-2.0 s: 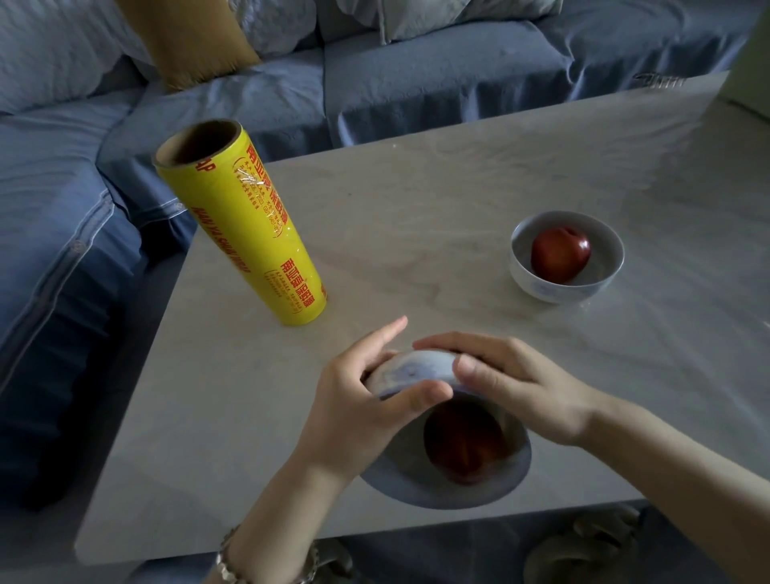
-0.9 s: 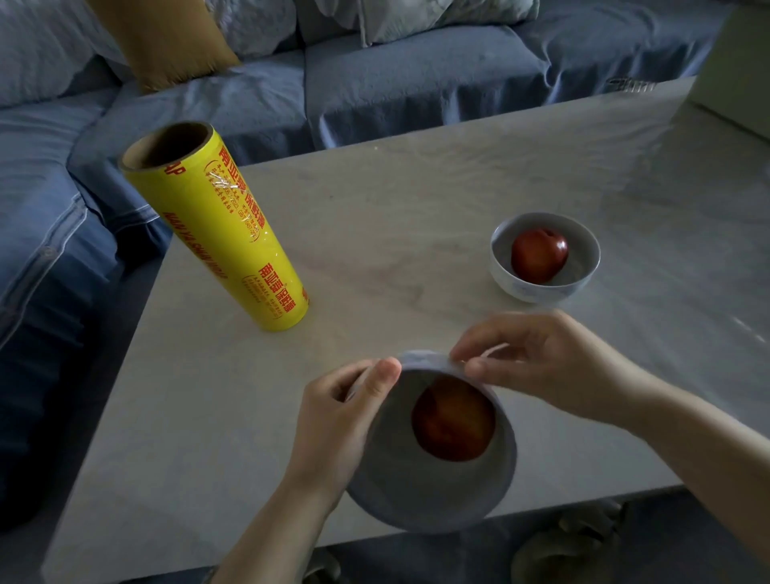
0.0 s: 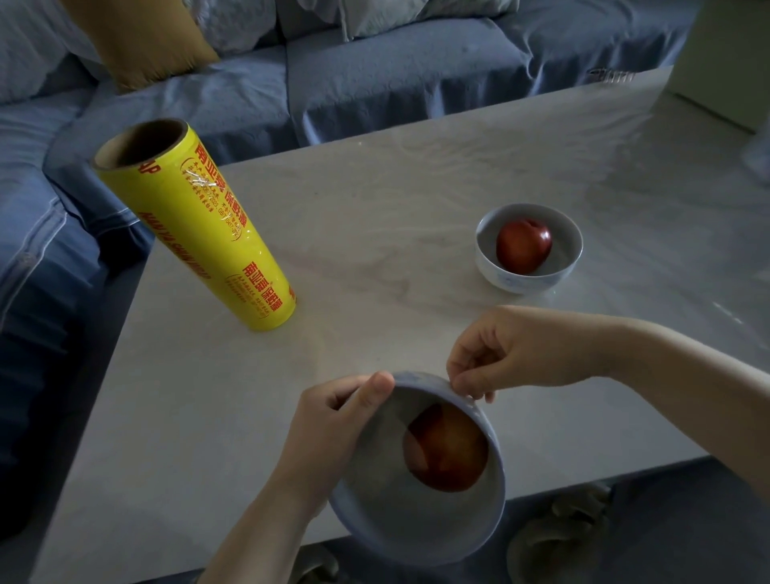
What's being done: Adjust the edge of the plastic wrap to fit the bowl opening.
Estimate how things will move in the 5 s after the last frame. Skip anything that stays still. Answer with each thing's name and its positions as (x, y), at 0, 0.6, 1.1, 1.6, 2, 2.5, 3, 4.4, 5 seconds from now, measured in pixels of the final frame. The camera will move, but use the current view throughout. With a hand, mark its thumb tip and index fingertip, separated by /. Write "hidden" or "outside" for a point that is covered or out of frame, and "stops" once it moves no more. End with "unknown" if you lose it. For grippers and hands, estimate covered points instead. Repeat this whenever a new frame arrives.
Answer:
white bowl with red fruit: (419, 470) (429, 469) (429, 460) (431, 450) (437, 422) (419, 408) (390, 409) (391, 258) (399, 247)
left hand: (389, 380)/(391, 421) (412, 374)/(417, 398) (429, 373)/(424, 384) (415, 392)/(423, 375) (413, 374)/(413, 368) (393, 359)/(407, 358) (369, 338)/(367, 364) (338, 361)/(350, 367) (341, 377)/(351, 382)
right hand: (438, 388)/(444, 399) (418, 374)/(463, 391) (402, 362)/(417, 382) (397, 333)/(404, 349) (389, 340)/(405, 357) (411, 344)/(380, 353) (512, 288)/(448, 310) (440, 266)/(427, 279) (463, 276)/(458, 300)

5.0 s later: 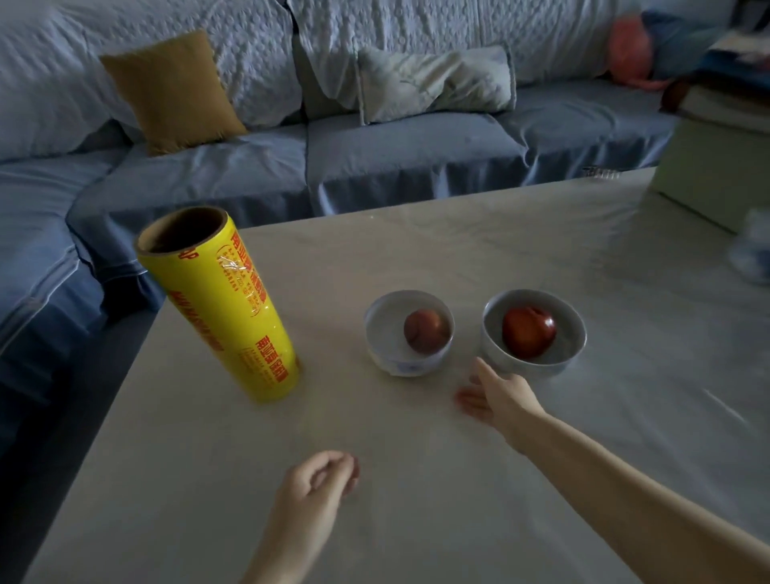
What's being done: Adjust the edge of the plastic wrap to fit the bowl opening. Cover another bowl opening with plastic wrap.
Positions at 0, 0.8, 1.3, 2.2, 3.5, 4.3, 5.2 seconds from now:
white bowl with red fruit: (533, 334) (542, 362) (424, 464) (430, 481) stops
yellow plastic wrap roll: (223, 306) (223, 306) (223, 306) (233, 393) (354, 468) (348, 465) (348, 441)
clear plastic wrap sheet: hidden hidden hidden hidden (463, 335) (439, 365) (425, 395)
left hand: (346, 462)/(357, 470) (352, 502)/(363, 513) (297, 442)/(279, 419) (293, 372)/(195, 304) (399, 479)/(326, 347) (396, 460)/(309, 340) (391, 390)/(311, 304)
right hand: (471, 357)/(465, 381) (563, 382)/(562, 372) (462, 468)/(457, 446) (287, 379)/(325, 298) (480, 345)/(475, 361) (448, 402)/(444, 429) (401, 474)/(404, 500)

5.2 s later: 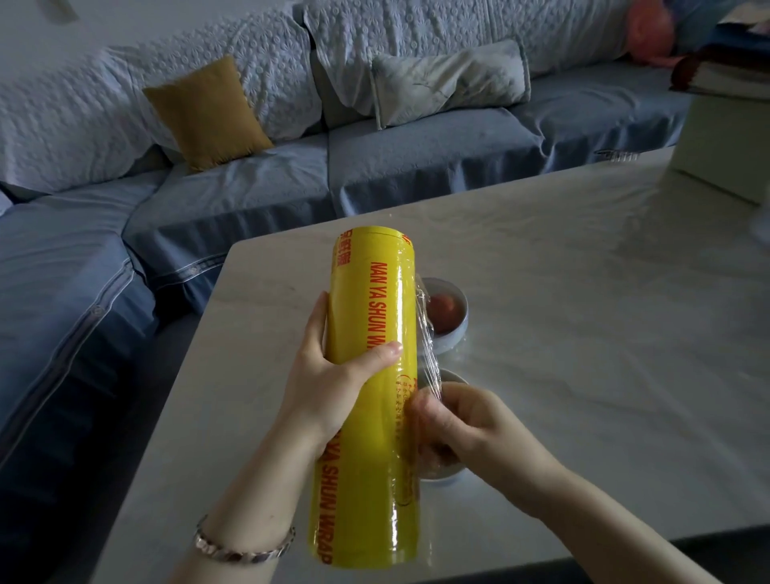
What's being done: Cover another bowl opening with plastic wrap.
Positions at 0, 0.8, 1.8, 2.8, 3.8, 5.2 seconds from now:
yellow plastic wrap roll: (368, 395) (370, 341) (377, 340) (455, 373) (404, 402) (384, 416)
clear plastic wrap sheet: (428, 349) (430, 322) (435, 381) (520, 367) (474, 410) (446, 431)
left hand: (401, 347)/(333, 285) (376, 333)/(366, 292) (421, 388)/(349, 258) (500, 356)/(453, 321) (448, 400)/(367, 313) (410, 371)/(348, 334)
right hand: (408, 409)/(414, 436) (429, 375)/(429, 389) (441, 413)/(464, 436) (543, 320)/(539, 336) (528, 378)/(525, 399) (473, 399)/(462, 423)

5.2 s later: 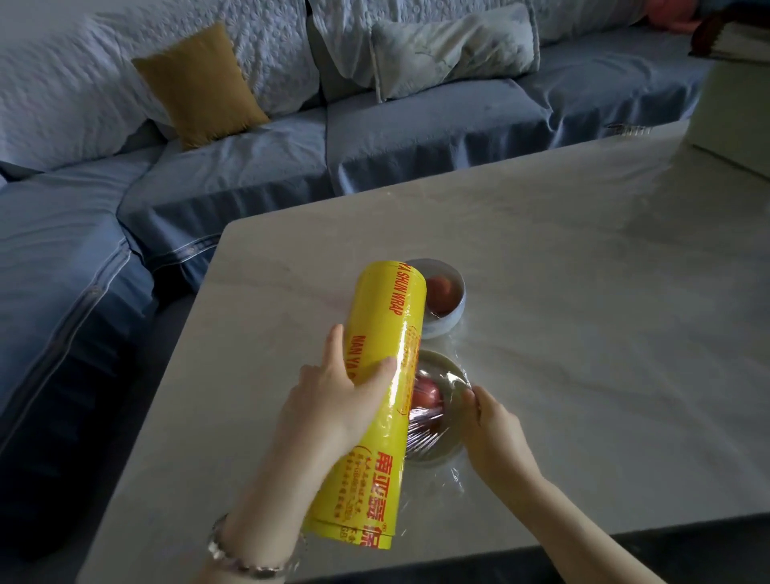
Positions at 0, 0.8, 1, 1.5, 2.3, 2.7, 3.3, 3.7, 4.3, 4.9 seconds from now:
yellow plastic wrap roll: (372, 401) (320, 430) (313, 436) (318, 451) (333, 465) (340, 457) (338, 455) stops
clear plastic wrap sheet: (437, 415) (414, 424) (413, 425) (425, 430) (443, 433) (442, 432) (442, 440) (439, 432) (434, 433) (429, 434)
left hand: (398, 355)/(336, 317) (356, 393)/(279, 358) (327, 388)/(311, 384) (350, 405)/(290, 358) (356, 395)/(309, 376) (361, 394)/(307, 373) (364, 396)/(306, 370) (360, 395)/(307, 370) (354, 388)/(303, 370) (352, 391)/(306, 374)
right hand: (465, 383)/(453, 408) (462, 390)/(462, 417) (461, 390)/(463, 417) (482, 389)/(483, 420) (369, 364)/(364, 330) (360, 360)/(372, 361) (379, 356)/(373, 361) (381, 340)/(379, 347) (351, 393)/(361, 394) (361, 371)/(375, 376)

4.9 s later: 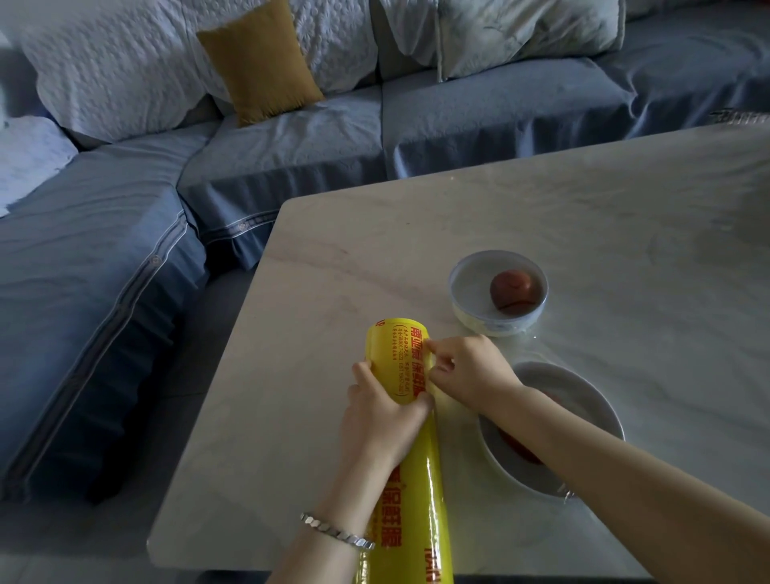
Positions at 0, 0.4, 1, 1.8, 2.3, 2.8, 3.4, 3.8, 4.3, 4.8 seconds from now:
yellow plastic wrap roll: (404, 452) (403, 452) (401, 456) (401, 458) (399, 457) (398, 456) (398, 455) (399, 452) (394, 410) (390, 414)
clear plastic wrap sheet: (515, 443) (514, 437) (519, 440) (548, 424) (548, 428) (548, 424) (550, 429) (551, 424) (550, 418) (549, 437)
left hand: (427, 387)/(376, 363) (429, 387)/(379, 366) (423, 387)/(369, 362) (411, 380)/(370, 363) (409, 375)/(373, 366) (405, 381)/(371, 367) (413, 383)/(371, 359) (419, 410)/(381, 374) (418, 377)/(368, 336) (410, 376)/(362, 341)
right hand: (435, 366)/(456, 374) (435, 334)/(434, 340) (490, 297)/(469, 322) (430, 423)/(454, 429) (432, 366)/(433, 359) (413, 466)/(426, 446) (432, 420)/(452, 436) (415, 404)/(422, 404) (416, 450)/(440, 448) (434, 429)/(434, 435)

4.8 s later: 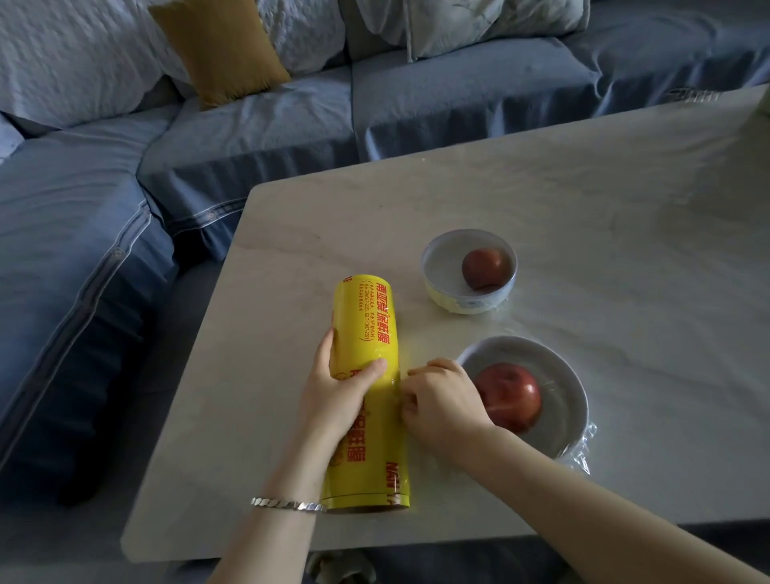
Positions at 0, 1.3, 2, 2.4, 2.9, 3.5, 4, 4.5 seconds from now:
yellow plastic wrap roll: (366, 393) (363, 392) (360, 393) (360, 392) (365, 393) (356, 392) (334, 366) (252, 260)
clear plastic wrap sheet: (517, 403) (514, 405) (514, 409) (513, 409) (513, 411) (515, 411) (521, 431) (521, 431)
left hand: (384, 354)/(335, 322) (384, 356)/(333, 326) (377, 357)/(332, 330) (375, 357)/(331, 330) (385, 357)/(334, 325) (368, 356)/(328, 331) (322, 328)/(299, 302) (302, 259)/(209, 251)
right hand: (408, 404)/(408, 409) (405, 431)/(407, 431) (389, 473)/(394, 470) (394, 469)/(423, 481) (408, 467)/(431, 478) (407, 474)/(395, 449) (326, 366)/(324, 288) (473, 365)/(466, 370)

